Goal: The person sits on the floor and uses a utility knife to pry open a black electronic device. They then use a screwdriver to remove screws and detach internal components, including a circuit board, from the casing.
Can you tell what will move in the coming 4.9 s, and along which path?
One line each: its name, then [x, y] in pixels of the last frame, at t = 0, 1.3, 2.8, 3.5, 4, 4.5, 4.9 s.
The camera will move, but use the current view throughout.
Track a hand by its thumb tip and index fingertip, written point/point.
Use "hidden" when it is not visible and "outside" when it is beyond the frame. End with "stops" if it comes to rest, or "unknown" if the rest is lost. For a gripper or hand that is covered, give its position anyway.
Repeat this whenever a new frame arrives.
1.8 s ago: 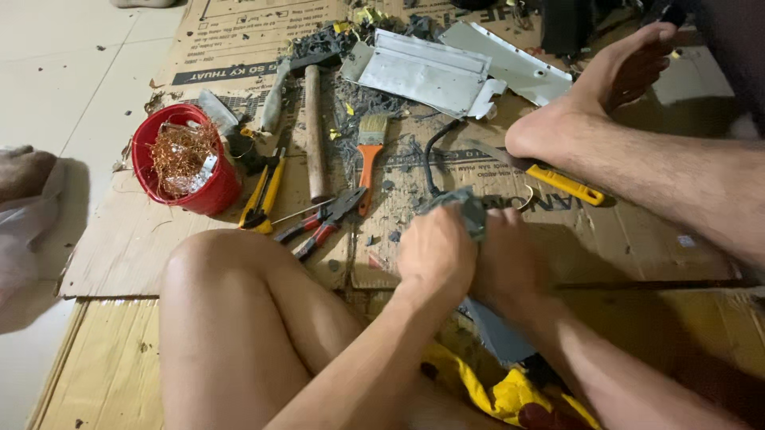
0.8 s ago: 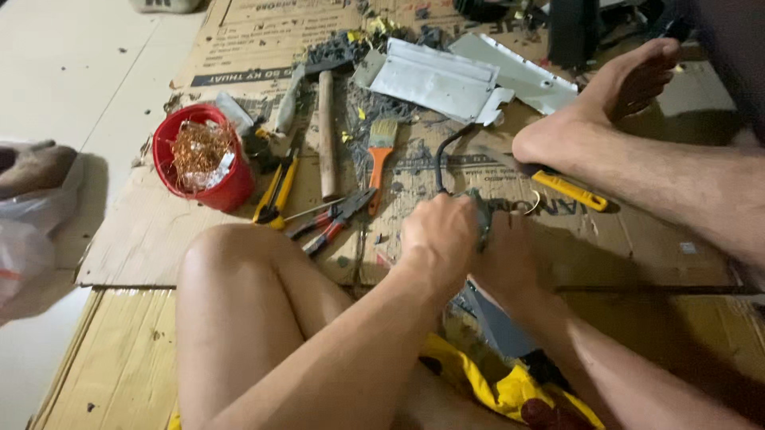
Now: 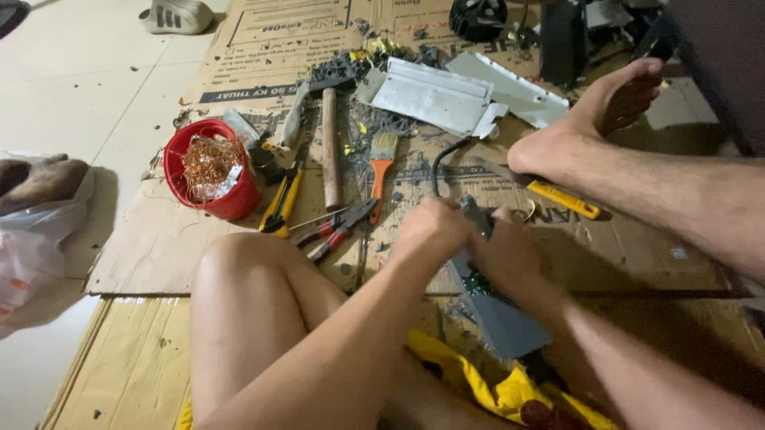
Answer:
small metal prying tool: hidden hidden [435, 222] [451, 222] hidden hidden hidden
left hand: [463, 223]/[465, 228] [462, 232]/[453, 242] [432, 230]/[443, 229] [449, 231]/[458, 231] [452, 229]/[463, 233] [433, 211]/[428, 210] [431, 240]/[445, 246]
right hand: [467, 224]/[491, 227] [471, 256]/[495, 245] [447, 216]/[482, 222] [442, 254]/[490, 236] [471, 252]/[495, 233] [460, 255]/[486, 240] [446, 257]/[489, 236]

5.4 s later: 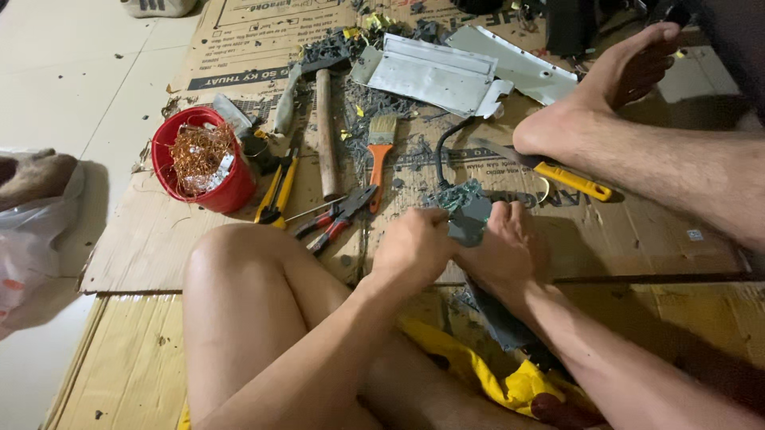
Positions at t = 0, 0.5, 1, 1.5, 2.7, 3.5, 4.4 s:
dark gray potted electronic device with cables: [488, 277] [488, 277] [496, 277] [488, 271] [502, 260] [497, 233] [496, 226]
small metal prying tool: [447, 219] hidden hidden hidden [372, 123] [420, 247] [420, 250]
left hand: [445, 236]/[454, 237] [436, 220]/[449, 218] [482, 229]/[472, 244] [465, 228]/[472, 229] [388, 146]/[394, 140] [424, 266]/[417, 261] [407, 256]/[428, 252]
right hand: [446, 237]/[495, 222] [436, 234]/[497, 221] [480, 230]/[517, 213] [493, 233]/[512, 218] [418, 132]/[430, 128] [476, 250]/[473, 197] [434, 250]/[462, 203]

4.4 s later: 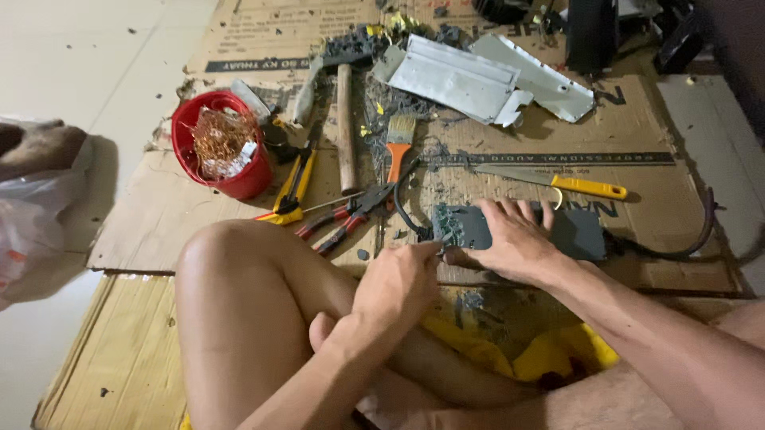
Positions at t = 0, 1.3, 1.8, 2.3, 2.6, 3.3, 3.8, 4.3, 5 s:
small metal prying tool: [440, 250] hidden hidden [444, 233] [447, 229] [445, 236] [441, 239] [435, 228] [448, 228]
left hand: [428, 254]/[447, 252] [444, 264]/[448, 256] [448, 254]/[445, 250] [437, 253]/[446, 255] [431, 260]/[441, 255] [437, 261]/[447, 253] [428, 268]/[443, 259] [412, 260]/[430, 245] [438, 259]/[459, 245]
right hand: [450, 251]/[478, 207] [459, 247]/[481, 207] [477, 247]/[485, 204] [456, 226]/[480, 202] [467, 240]/[477, 203] [450, 242]/[481, 206] stops

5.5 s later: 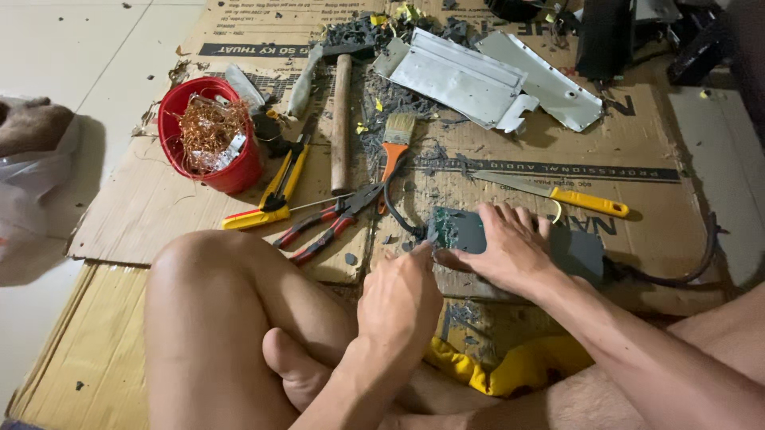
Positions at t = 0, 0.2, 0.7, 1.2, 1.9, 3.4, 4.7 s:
small metal prying tool: [433, 245] [431, 243] [431, 233] [428, 237] hidden hidden [418, 251]
left hand: [411, 267]/[434, 258] [411, 267]/[437, 249] [423, 246]/[441, 243] [416, 272]/[431, 255] [420, 257]/[427, 244] [432, 261]/[423, 278] [410, 274]/[428, 260]

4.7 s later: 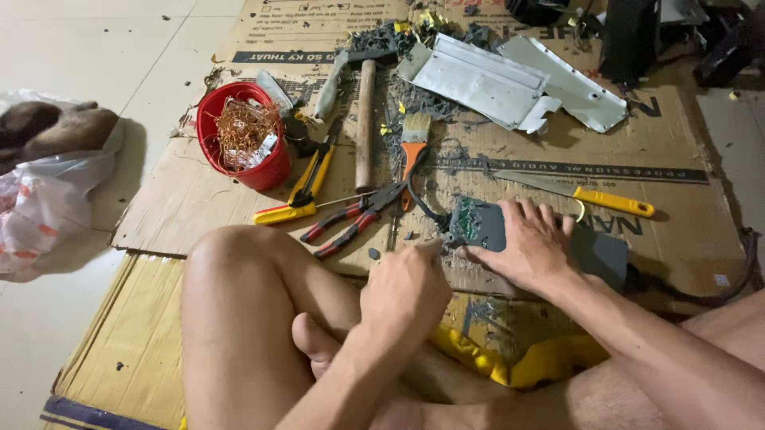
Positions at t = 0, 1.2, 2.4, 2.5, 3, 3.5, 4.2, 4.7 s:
dark gray potted electronic device with cables: [538, 240] [538, 243] [537, 241] [541, 239] [539, 237] [549, 229] stops
small metal prying tool: [442, 244] [459, 241] hidden hidden [463, 247] [420, 236] [472, 200] [474, 200]
left hand: [435, 264]/[452, 253] [461, 254]/[475, 245] [444, 264]/[449, 280] [456, 262]/[455, 275] [434, 288]/[456, 257] [419, 248]/[420, 242] [455, 223]/[462, 229] [472, 230]/[461, 236]
right hand: [470, 250]/[501, 207] [460, 248]/[500, 209] [481, 259]/[506, 208] [483, 262]/[507, 207] [478, 255]/[506, 208] [489, 232]/[529, 199] [504, 219]/[518, 188] [476, 227]/[512, 212]

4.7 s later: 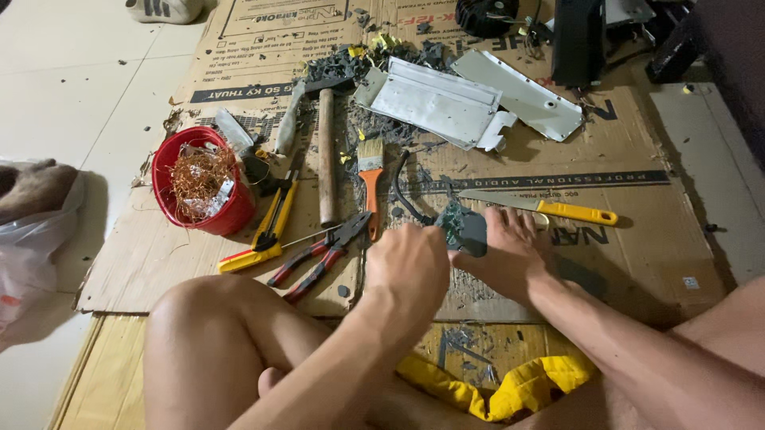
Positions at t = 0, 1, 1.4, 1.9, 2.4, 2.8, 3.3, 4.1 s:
dark gray potted electronic device with cables: [514, 253] [515, 253] [523, 253] [506, 267] stops
left hand: [435, 264]/[426, 270] [426, 257]/[440, 256] [435, 253]/[430, 259] [400, 275]/[408, 276] [405, 277]/[422, 274] [398, 271]/[413, 278] [402, 279]/[405, 291] [407, 276]/[416, 287]
right hand: [443, 255]/[479, 233] [443, 255]/[482, 226] [434, 248]/[480, 223] [489, 277]/[459, 251] [474, 270]/[461, 242] [455, 282]/[463, 247] [470, 282]/[452, 248] [444, 286]/[468, 248]

